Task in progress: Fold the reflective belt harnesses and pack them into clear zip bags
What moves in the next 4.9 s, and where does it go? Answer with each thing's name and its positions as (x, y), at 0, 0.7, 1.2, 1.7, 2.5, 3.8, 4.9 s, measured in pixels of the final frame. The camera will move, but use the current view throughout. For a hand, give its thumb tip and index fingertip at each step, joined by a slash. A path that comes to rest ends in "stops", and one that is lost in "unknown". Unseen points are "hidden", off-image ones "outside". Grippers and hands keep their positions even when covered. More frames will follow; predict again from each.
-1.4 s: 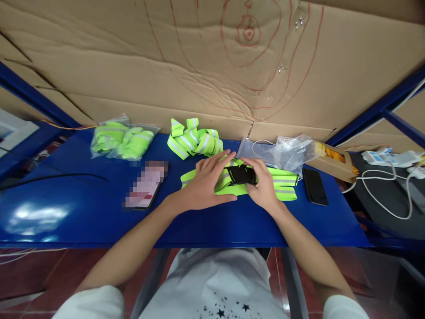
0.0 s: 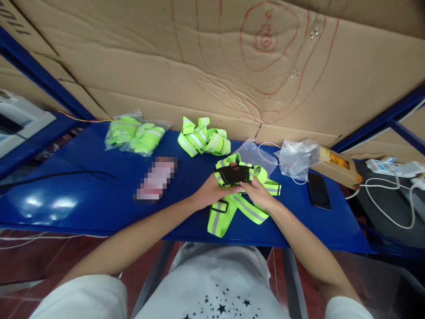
neon green reflective belt harness: (236, 189) (236, 191) (245, 172) (242, 172) (240, 169) (238, 161) (236, 171)
left hand: (245, 189)/(242, 173) (248, 189)/(246, 173) (261, 165)/(258, 154) (258, 168)/(258, 164) (251, 159)/(259, 158) (253, 153)/(249, 139) (253, 172)/(253, 160)
right hand: (234, 180)/(228, 176) (240, 186)/(237, 163) (248, 159)/(242, 126) (245, 141)/(248, 158) (251, 138)/(249, 140) (242, 143)/(233, 137) (247, 140)/(248, 144)

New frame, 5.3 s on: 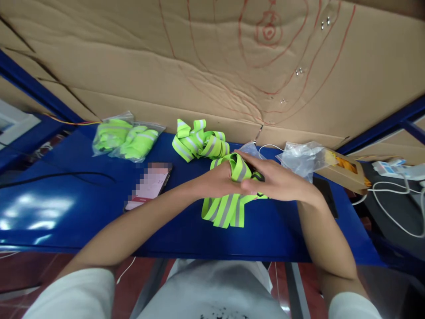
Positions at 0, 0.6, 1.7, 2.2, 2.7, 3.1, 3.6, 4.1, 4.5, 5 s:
neon green reflective belt harness: (232, 188) (235, 183) (247, 180) (258, 165) (262, 163) (257, 167) (249, 172) (237, 175) (243, 176) (255, 178)
left hand: (255, 191)/(255, 183) (249, 196)/(255, 186) (253, 194)/(255, 180) (241, 184)/(243, 182) unknown
right hand: (238, 187)/(230, 152) (237, 161)/(244, 170) (238, 163)/(242, 149) (267, 141)/(271, 133) (270, 142)/(274, 126) (254, 157)/(257, 130) (256, 138)/(242, 146) (232, 170)/(234, 143) (242, 158)/(244, 137) (256, 142)/(251, 143)

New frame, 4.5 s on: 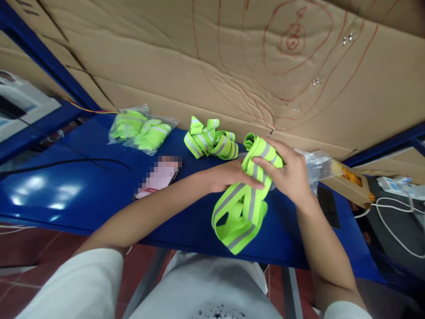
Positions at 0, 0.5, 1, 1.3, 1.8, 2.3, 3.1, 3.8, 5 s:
neon green reflective belt harness: (254, 177) (265, 181) (261, 175) (262, 170) (260, 174) (256, 173) (254, 170) (257, 172) (264, 147)
left hand: (268, 193)/(269, 181) (274, 196)/(275, 186) (275, 193)/(270, 185) (265, 195)/(264, 183) (266, 199)/(262, 187) (266, 189)/(267, 186) (257, 199)/(253, 193) (261, 196)/(256, 199) (256, 160)/(240, 146)
right hand: (255, 160)/(258, 141) (270, 146)/(263, 147) (263, 156)/(272, 133) (272, 150)/(270, 142) (265, 151)/(256, 145) (247, 164)/(251, 142) (255, 156)/(254, 159) (262, 153)/(261, 149) (277, 138)/(270, 133)

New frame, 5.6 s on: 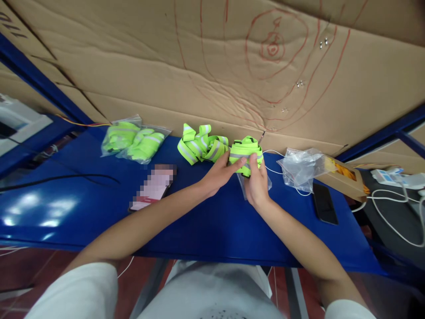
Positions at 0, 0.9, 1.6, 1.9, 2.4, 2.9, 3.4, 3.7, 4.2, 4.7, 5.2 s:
neon green reflective belt harness: (245, 155) (217, 178) (236, 219) (231, 209) (227, 193) (225, 190) (232, 190) (231, 196) (236, 192) (237, 190) (233, 188)
clear zip bag: (244, 184) (253, 192) (248, 181) (246, 179) (234, 169) (238, 177) (244, 168) (240, 160) (230, 158) (225, 156) (213, 155)
left hand: (249, 158)/(249, 149) (222, 179)/(220, 169) (239, 223)/(241, 206) (238, 212)/(237, 192) (233, 197)/(228, 182) (229, 187)/(221, 181) (231, 198)/(224, 180) (223, 193)/(223, 182) (229, 189)/(231, 175) (228, 190)/(228, 177) (227, 191)/(231, 176)
right hand: (254, 153)/(249, 145) (253, 197)/(256, 194) (250, 200)/(242, 195) (248, 200)/(237, 191) (247, 196)/(243, 187) (238, 207)/(230, 199) (229, 204)/(234, 190) (231, 204)/(237, 195) (242, 195)/(245, 186) (232, 201)/(246, 187) (233, 198)/(246, 177)

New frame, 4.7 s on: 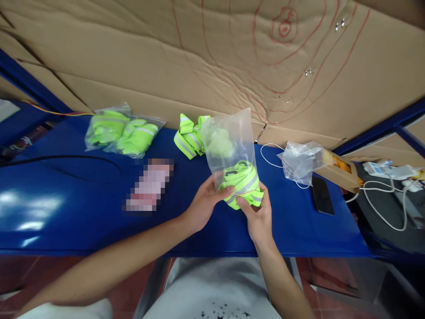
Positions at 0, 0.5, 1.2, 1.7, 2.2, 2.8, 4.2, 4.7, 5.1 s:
neon green reflective belt harness: (242, 185) (238, 183) (229, 178) (245, 178) (226, 181) (235, 186) (217, 195) (233, 187) (231, 205)
clear zip bag: (230, 149) (217, 148) (209, 166) (235, 160) (211, 168) (226, 180) (214, 196) (235, 190) (234, 202)
left hand: (234, 185)/(232, 171) (234, 186)/(235, 170) (240, 191)/(241, 181) (246, 210)/(253, 196) (223, 175)/(236, 178) (241, 201)/(237, 220) (233, 212)/(233, 178) (241, 210)/(246, 162) (242, 207)/(244, 182)
right hand: (238, 197)/(250, 181) (240, 193)/(251, 171) (231, 190)/(240, 166) (250, 197)/(242, 177) (235, 208)/(228, 199) (241, 203)/(240, 189) (236, 230)/(230, 215) (249, 204)/(235, 206) (242, 227)/(231, 194)

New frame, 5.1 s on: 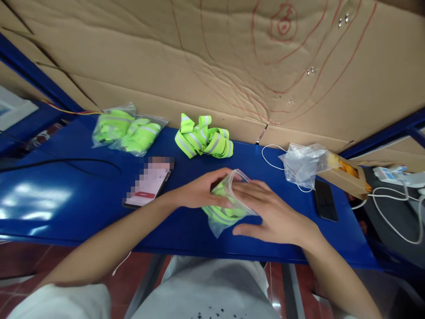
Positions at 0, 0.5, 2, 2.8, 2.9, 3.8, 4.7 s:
neon green reflective belt harness: (224, 206) (227, 210) (222, 206) (227, 215) (227, 216) (231, 229) (238, 225)
clear zip bag: (227, 204) (228, 206) (224, 201) (228, 210) (228, 211) (232, 225) (240, 222)
left hand: (235, 209)/(240, 184) (233, 179)/(239, 184) (223, 167)/(230, 168) (230, 176)/(236, 177) (231, 178)/(237, 178) (245, 221)/(247, 184) (240, 235)/(251, 199)
right hand: (234, 229)/(224, 195) (256, 198)/(257, 198) (251, 185)/(253, 189) (248, 189)/(251, 193) (248, 191)/(250, 193) (243, 199)/(248, 200) (250, 192)/(248, 192)

